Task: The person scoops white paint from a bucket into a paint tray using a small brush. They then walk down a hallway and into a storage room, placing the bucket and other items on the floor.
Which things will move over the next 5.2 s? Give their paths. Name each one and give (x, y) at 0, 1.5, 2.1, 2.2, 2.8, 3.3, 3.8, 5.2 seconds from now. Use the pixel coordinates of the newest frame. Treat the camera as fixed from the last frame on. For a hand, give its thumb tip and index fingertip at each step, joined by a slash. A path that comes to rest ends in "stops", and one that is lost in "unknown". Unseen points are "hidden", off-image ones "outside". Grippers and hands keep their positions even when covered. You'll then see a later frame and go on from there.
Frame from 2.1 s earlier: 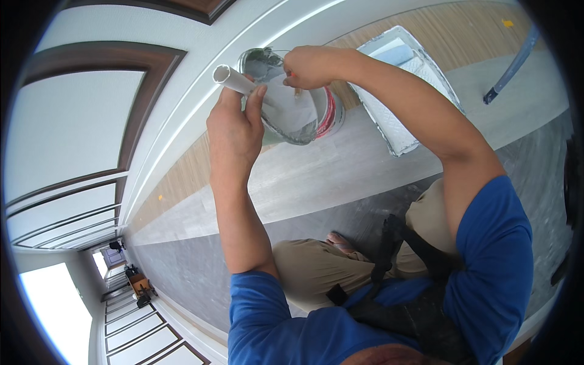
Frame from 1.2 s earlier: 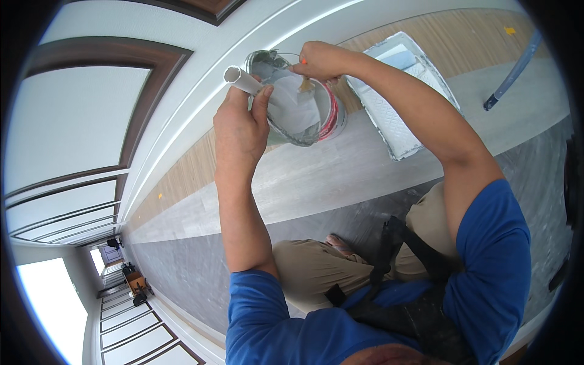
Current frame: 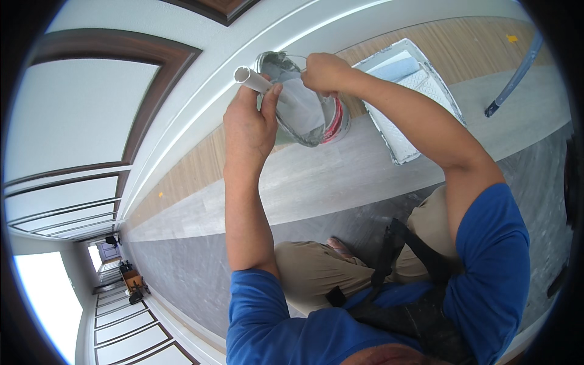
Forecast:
small paintbrush with orange handle: (324, 94) (292, 102) (320, 96) (320, 99) (298, 84) (286, 95) (315, 88) (320, 93)
right hand: (311, 77)/(323, 88) (292, 89)/(298, 97) (313, 84)/(323, 93) (314, 86)/(322, 94) (298, 70)/(303, 78) (287, 94)/(289, 99) (312, 78)/(321, 82) (316, 82)/(325, 89)

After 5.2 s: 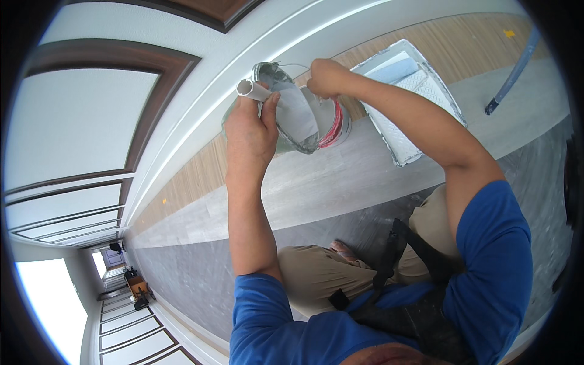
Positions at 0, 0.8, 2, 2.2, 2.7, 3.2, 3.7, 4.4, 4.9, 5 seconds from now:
small paintbrush with orange handle: (319, 98) (301, 80) (315, 93) (322, 101) (315, 101) (315, 97) (316, 109) (283, 92) (305, 96) (304, 94)
right hand: (315, 87)/(324, 93) (300, 71)/(306, 75) (309, 79)/(318, 80) (313, 87)/(324, 89) (312, 86)/(322, 95) (316, 92)/(319, 90) (333, 99)/(316, 104) (299, 93)/(285, 89) (314, 91)/(308, 87) (312, 88)/(306, 84)

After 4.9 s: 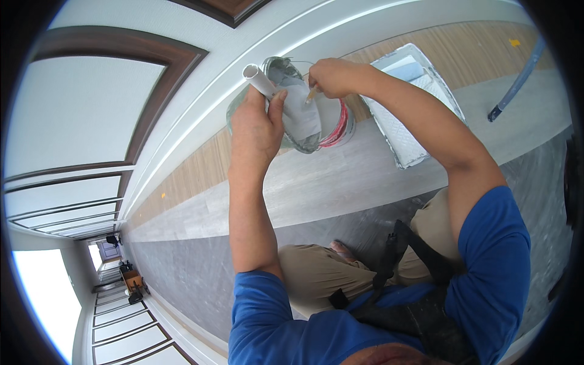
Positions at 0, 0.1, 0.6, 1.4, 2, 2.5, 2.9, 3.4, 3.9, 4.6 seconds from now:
small paintbrush with orange handle: (311, 94) (311, 92) (304, 87) (305, 101) (322, 101) (311, 85) (288, 91) (296, 105) (314, 103) (318, 97)
right hand: (321, 89)/(315, 86) (319, 86)/(313, 83) (314, 83)/(309, 79) (320, 91)/(307, 93) (327, 96)/(330, 99) (315, 79)/(322, 88) (292, 85)/(294, 92) (301, 94)/(301, 99) (322, 92)/(326, 95) (324, 88)/(330, 93)

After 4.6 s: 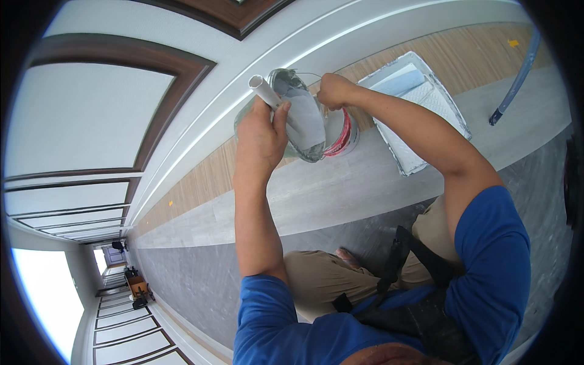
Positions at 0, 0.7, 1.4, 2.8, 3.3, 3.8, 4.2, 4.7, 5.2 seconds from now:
green paint bucket: (287, 116) (285, 117) (284, 118) (270, 134) (280, 122) (277, 125) (267, 139) (267, 141) (269, 137)
white plastic stirring pipe: (271, 97) (271, 96) (272, 94) (278, 91) (268, 102) (245, 133) (238, 159) (234, 160) (232, 153)
small paintbrush with orange handle: (322, 108) (301, 101) (333, 96) (318, 89) (316, 93) (297, 103) (290, 118) (280, 119) (283, 106)
left hand: (285, 105)/(276, 102) (288, 105)/(277, 102) (288, 104)/(277, 101) (290, 104)/(277, 105) (284, 106)/(271, 101) (253, 130)/(241, 133) (233, 159)/(226, 160) (231, 156)/(228, 154) (236, 144)/(234, 140)
right hand: (327, 99)/(334, 103) (306, 89)/(307, 95) (330, 85)/(337, 86) (322, 76)/(324, 78) (315, 84)/(322, 86) (297, 93)/(301, 94) (291, 109)/(296, 109) (287, 112)/(290, 107) (291, 99)/(293, 95)

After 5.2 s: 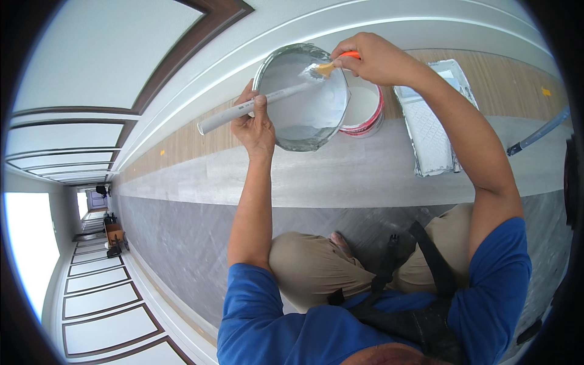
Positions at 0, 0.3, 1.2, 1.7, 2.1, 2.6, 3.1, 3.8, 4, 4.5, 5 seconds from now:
green paint bucket: (300, 97) (304, 94) (314, 90) (312, 89) (318, 88) (321, 88) (320, 87) (294, 93) (293, 87) (305, 87) (303, 88)
white plastic stirring pipe: (254, 105) (258, 101) (274, 94) (271, 94) (278, 95) (282, 94) (282, 91) (256, 100) (265, 97) (279, 94) (282, 97)
small paintbrush with orange handle: (326, 68) (344, 62) (306, 90) (312, 99) (312, 101) (317, 97) (316, 109) (359, 75) (376, 84) (360, 89) (360, 87)
left hand: (261, 96)/(258, 91) (272, 89)/(267, 84) (271, 87)/(267, 87) (270, 86)/(264, 87) (288, 87)/(278, 84) (292, 84)/(282, 82) (288, 84)/(278, 80) (268, 89)/(259, 86) (284, 86)/(272, 84) (299, 82)/(288, 79) (305, 81)/(293, 76)
right hand: (338, 63)/(338, 60) (356, 55)/(356, 50) (314, 102)/(308, 94) (337, 104)/(320, 97) (339, 105)/(320, 96) (336, 104)/(326, 99) (331, 103)/(332, 112) (387, 62)/(392, 75) (394, 71)/(399, 80) (370, 83)/(371, 91) (373, 79)/(375, 90)

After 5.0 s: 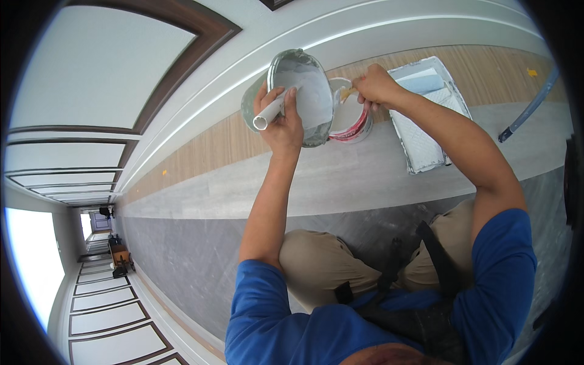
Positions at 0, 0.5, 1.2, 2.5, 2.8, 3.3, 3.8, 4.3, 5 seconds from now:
green paint bucket: (293, 99) (297, 97) (305, 94) (299, 95) stops
small paintbrush with orange handle: (347, 93) (340, 87) (304, 95) (322, 103) (356, 85) (345, 100) (345, 98) (344, 96) (356, 100)
left hand: (293, 92)/(283, 89) (294, 94)/(284, 90) (284, 100)/(274, 96) (281, 98)/(269, 94) (278, 98)/(266, 93) (283, 96)/(271, 91) (289, 93)/(278, 87) (293, 90)/(281, 86) (294, 92)/(282, 86)
right hand: (357, 85)/(361, 95) (348, 81)/(349, 80) (318, 109)/(309, 97) (341, 87)/(346, 97) (368, 67)/(372, 76) (356, 93)/(352, 97) (358, 91)/(355, 94) (357, 88)/(356, 93) (363, 96)/(359, 94)

